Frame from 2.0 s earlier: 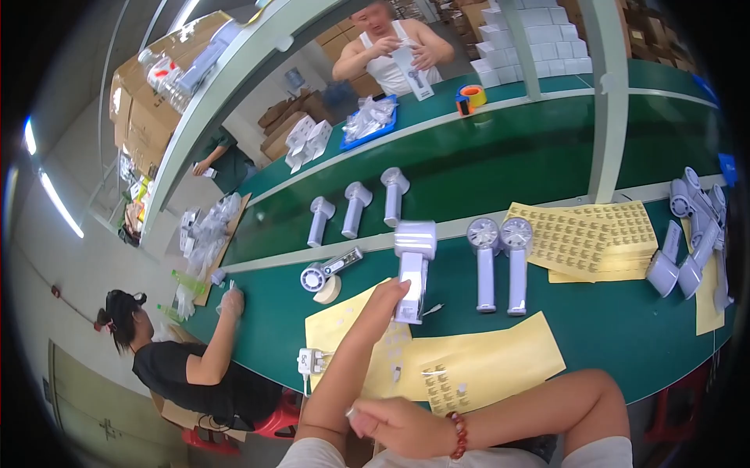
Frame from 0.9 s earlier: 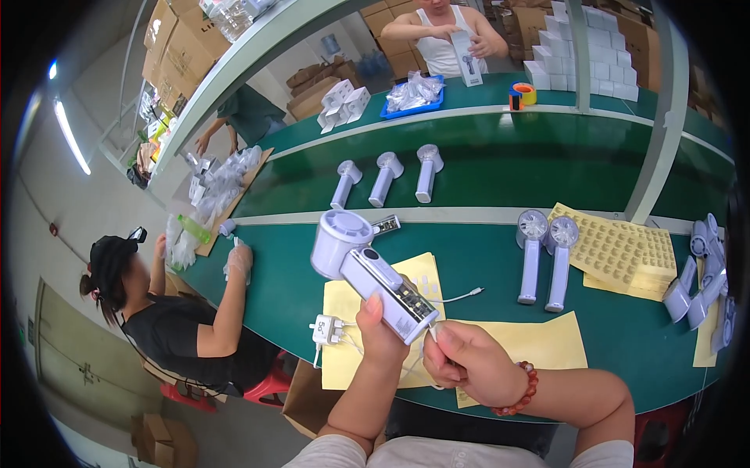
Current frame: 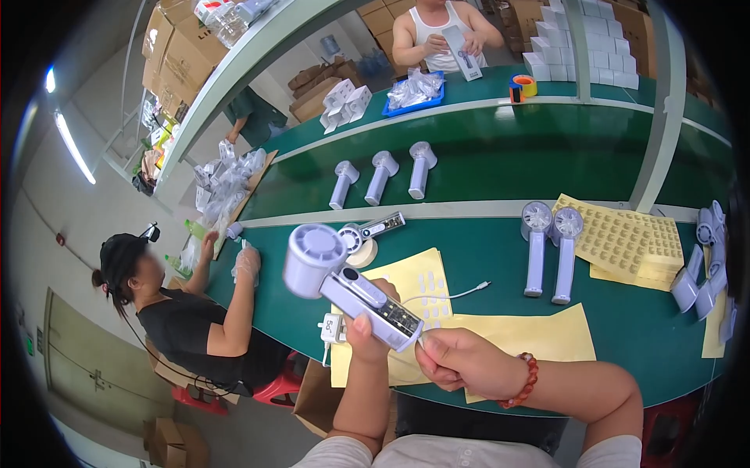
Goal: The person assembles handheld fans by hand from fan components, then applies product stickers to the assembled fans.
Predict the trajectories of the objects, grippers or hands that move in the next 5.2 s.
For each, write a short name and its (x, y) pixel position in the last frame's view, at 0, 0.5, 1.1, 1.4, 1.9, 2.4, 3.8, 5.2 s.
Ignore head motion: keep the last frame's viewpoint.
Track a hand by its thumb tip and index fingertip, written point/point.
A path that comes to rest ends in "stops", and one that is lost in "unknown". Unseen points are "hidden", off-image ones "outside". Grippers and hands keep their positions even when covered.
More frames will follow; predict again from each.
lavender handheld fan: (348, 284) (367, 270) (386, 182) (453, 154) (412, 167) stops
lavender handheld fan: (536, 243) (536, 243) (536, 243) (536, 243) (536, 243) (465, 226) (380, 278) (468, 156)
white charging cable: (421, 343) (419, 346) (403, 402) (418, 400) (421, 397) (390, 398) (414, 374) (421, 393)
left hand: (361, 320)/(382, 301) (369, 310)/(395, 310) (379, 186)/(396, 202) (456, 172)/(434, 179) (533, 239)/(491, 253) (447, 229)/(464, 243) (369, 308)/(407, 313) (591, 283)/(544, 279)
right hand: (425, 334)/(435, 370) (425, 336)/(437, 372) outside outside/(399, 466) outside/(397, 464) (401, 404)/(404, 414) (415, 362)/(419, 391) (380, 446)/(384, 447)

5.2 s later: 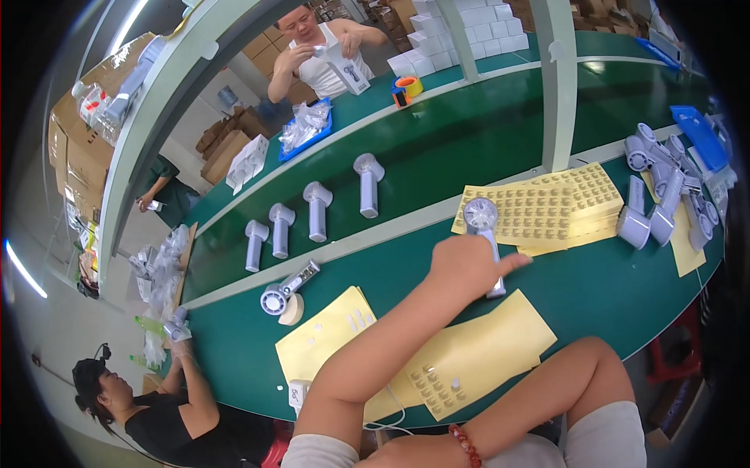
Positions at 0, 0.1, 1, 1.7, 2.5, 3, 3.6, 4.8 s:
lavender handheld fan: (486, 240) (483, 241) (311, 288) (284, 322) (368, 173) (377, 180) (317, 210) (317, 210)
white charging cable: (390, 424) (389, 424) (376, 366) (375, 383) (390, 420) (408, 376) (424, 328) (424, 328)
left hand: (525, 265)/(474, 278) (513, 260)/(468, 274) (298, 301)/(335, 303) (295, 353)/(330, 339) (381, 182)/(369, 195) (364, 180)/(358, 201) (372, 386)/(358, 355) (340, 414)/(331, 396)
right hand: outside outside (365, 358)/(375, 389) (364, 371)/(378, 403) outside (357, 419)/(358, 408) (518, 209)/(517, 171) (611, 233)/(627, 188)

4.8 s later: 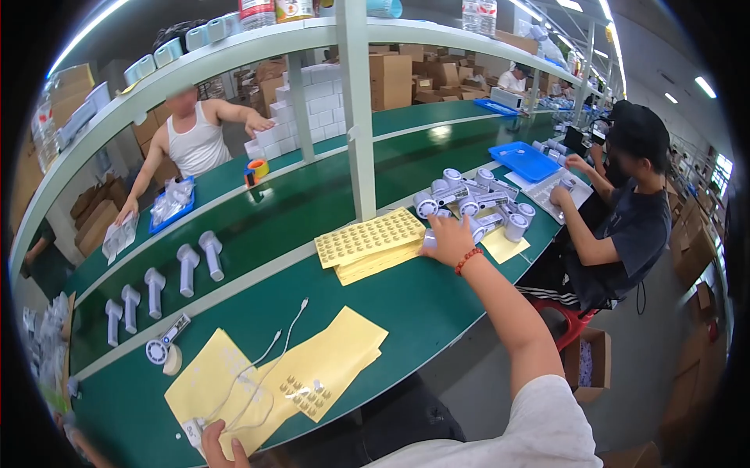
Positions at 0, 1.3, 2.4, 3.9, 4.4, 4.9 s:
lavender handheld fan: (436, 236) (275, 301) (254, 323) (235, 312) (228, 318) (207, 306)
lavender handheld fan: hidden (448, 186) (282, 302) (277, 291) (284, 287) (283, 321)
left hand: (235, 440)/(222, 424) (282, 319)/(285, 307) (276, 333)/(266, 322) (248, 322)/(234, 318) (239, 323)/(236, 322) (271, 348)/(233, 299)
right hand: (424, 255)/(431, 218) (451, 197)/(446, 186) (295, 326)/(289, 312) (295, 305)/(293, 289) (293, 305)/(285, 295) (305, 325)/(279, 304)

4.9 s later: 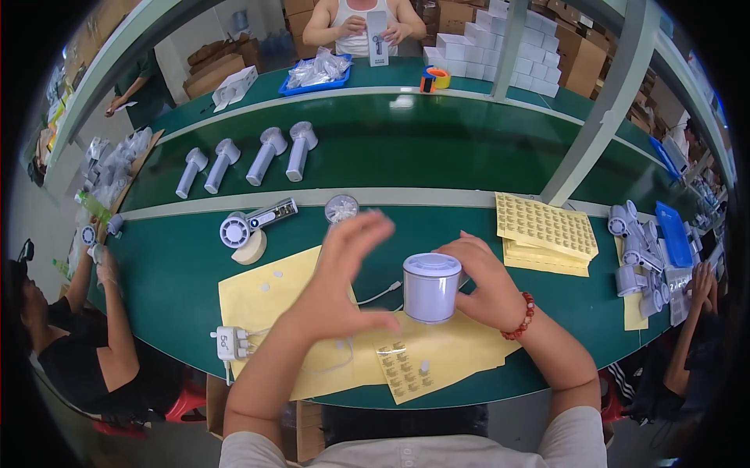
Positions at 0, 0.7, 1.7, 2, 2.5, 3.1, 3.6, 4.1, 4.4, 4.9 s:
lavender handheld fan: (341, 218) (341, 218) (334, 225) (305, 218) (315, 231) stops
lavender handheld fan: (436, 284) (433, 309) (381, 213) (343, 213) (354, 221) stops
lavender handheld fan: hidden hidden hidden (632, 274) (629, 272) (513, 333) (434, 313) (421, 293) (433, 275) (432, 286)
lavender handheld fan: hidden hidden hidden hidden hidden (668, 250) (635, 255) (639, 250) (575, 247) (486, 281)
left hand: (402, 311)/(387, 226) (429, 355)/(435, 309) (334, 254)/(310, 218) (318, 237)/(290, 214) (352, 268)/(356, 235) (451, 360)/(480, 312) (419, 344)/(417, 315) (429, 330)/(431, 299) (439, 299)/(440, 275) (442, 312)/(436, 277)
right hand: (448, 293)/(436, 257) (463, 349)/(451, 305) (380, 230)/(399, 228) (343, 251)/(360, 242) (607, 273)/(634, 256) (544, 333)/(512, 297) (638, 260)/(646, 246) (627, 259)/(643, 247) (565, 258)/(559, 238) (482, 300)/(469, 276)

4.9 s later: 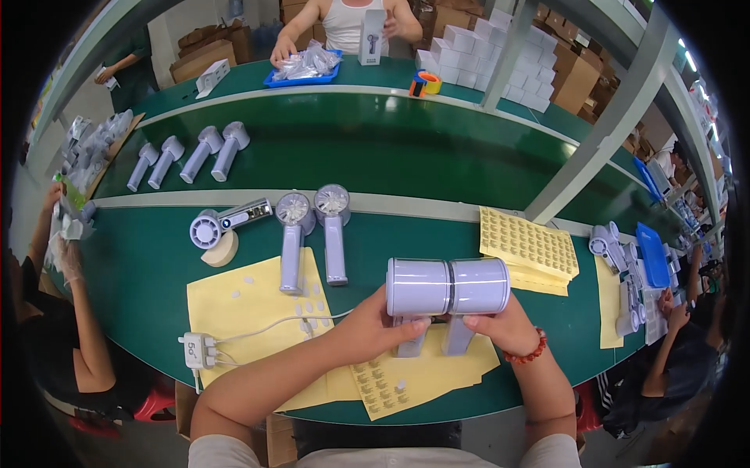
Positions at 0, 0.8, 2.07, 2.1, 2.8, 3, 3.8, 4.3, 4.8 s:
lavender handheld fan: (416, 301) (397, 319) (350, 246) (347, 246) (402, 353) (432, 358) (444, 368) (440, 373) (451, 308)
lavender handheld fan: (473, 300) (461, 314) (420, 235) (412, 235) (383, 236) stops
left hand: (424, 327)/(418, 289) (389, 311)/(413, 299) (373, 268)/(376, 234) (368, 270)/(372, 233) (413, 337)/(414, 311) (416, 345)/(431, 317) (437, 410)/(452, 354) (439, 406)/(448, 364) (436, 334)/(427, 267)
right hand: (466, 316)/(453, 291) (462, 313)/(449, 308) (412, 237)/(403, 245) (404, 237)/(400, 245) (422, 386)/(420, 321) (444, 388)/(452, 337) (472, 400)/(468, 356) (470, 407)/(467, 375) (444, 351)/(452, 318)

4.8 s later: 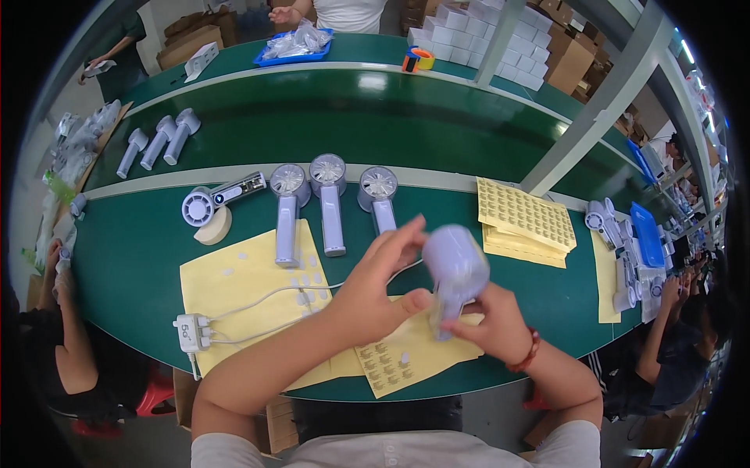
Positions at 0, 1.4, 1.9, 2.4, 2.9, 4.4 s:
lavender handheld fan: (452, 276) (402, 196) stops
lavender handheld fan: hidden hidden (620, 279) (613, 275) (442, 282) (413, 259)
lavender handheld fan: hidden hidden (619, 301) (620, 292) (471, 305) (473, 252)
left hand: (439, 301)/(427, 233) (388, 276)/(405, 243) (386, 276)/(403, 253) (413, 289)/(425, 265) (439, 335)/(428, 291) (424, 295)/(418, 262)
right hand: (445, 322)/(452, 288) (617, 282)/(634, 282) (612, 280)/(621, 280) (605, 305)/(619, 286) (459, 316)/(453, 314) (462, 284)/(456, 250)

